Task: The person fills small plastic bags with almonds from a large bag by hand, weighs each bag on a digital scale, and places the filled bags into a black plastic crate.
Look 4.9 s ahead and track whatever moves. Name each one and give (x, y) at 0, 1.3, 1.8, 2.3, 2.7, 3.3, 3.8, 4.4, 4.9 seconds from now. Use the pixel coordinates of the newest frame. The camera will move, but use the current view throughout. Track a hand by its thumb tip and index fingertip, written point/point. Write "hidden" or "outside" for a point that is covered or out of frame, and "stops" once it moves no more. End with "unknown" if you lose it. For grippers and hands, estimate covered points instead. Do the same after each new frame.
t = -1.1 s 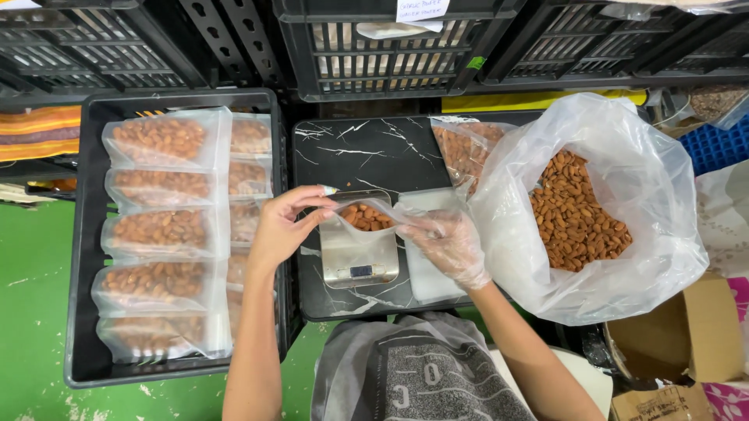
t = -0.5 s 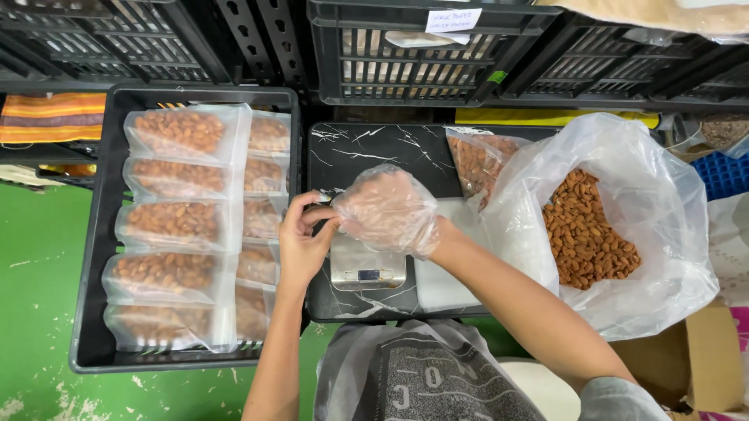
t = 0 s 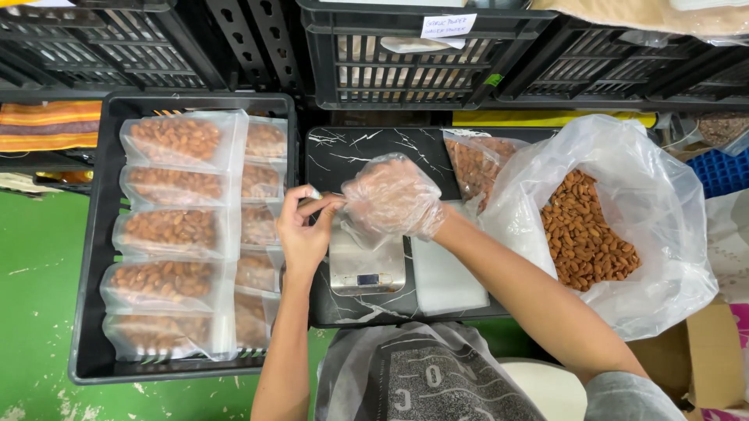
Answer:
small plastic pouch of almonds: (367, 227) (341, 125) stops
empty translucent plastic pouch: (448, 269) (448, 269) (448, 269) (460, 213) (435, 208) (390, 220) (368, 225) (363, 225) (353, 216)
left hand: (340, 203)/(317, 196) (420, 230)/(420, 207) (415, 236)/(424, 202) (453, 209)/(448, 194) (385, 233)/(394, 227) (372, 240)/(377, 243) (410, 255)/(406, 249) (395, 274)/(392, 283) (397, 262)/(383, 280)
right hand: (349, 197)/(371, 206) (612, 144)/(574, 147) (706, 224)/(661, 199) (464, 215)/(457, 199) (532, 166)/(518, 177) (465, 197)/(471, 161) (433, 246)/(408, 229) (409, 277)/(396, 234) (417, 260)/(421, 278)

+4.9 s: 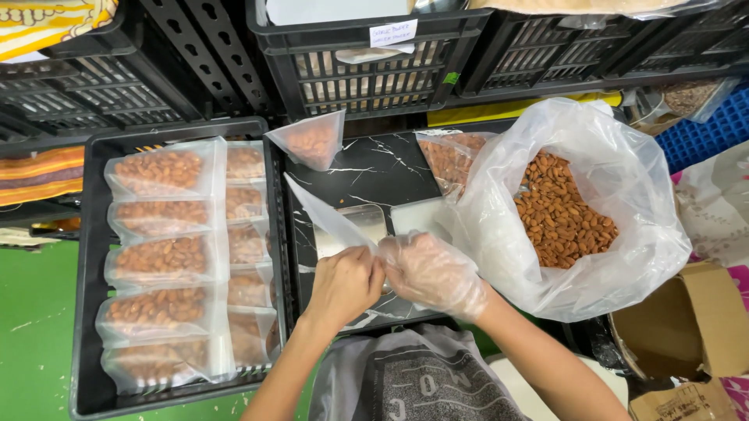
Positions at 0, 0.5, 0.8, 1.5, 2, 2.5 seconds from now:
empty translucent plastic pouch: (336, 223) (335, 232) (347, 218) (344, 192) (418, 201) (426, 227)
left hand: (376, 259)/(365, 279) (380, 255)/(372, 268) (374, 251)/(369, 272) (374, 251)/(367, 260) (414, 276)/(412, 271) (373, 206)/(377, 197)
right hand: (394, 254)/(400, 271) (381, 251)/(391, 260) (391, 241)/(404, 250) (408, 260)/(386, 228) (408, 185)/(379, 177) (408, 224)/(386, 202)

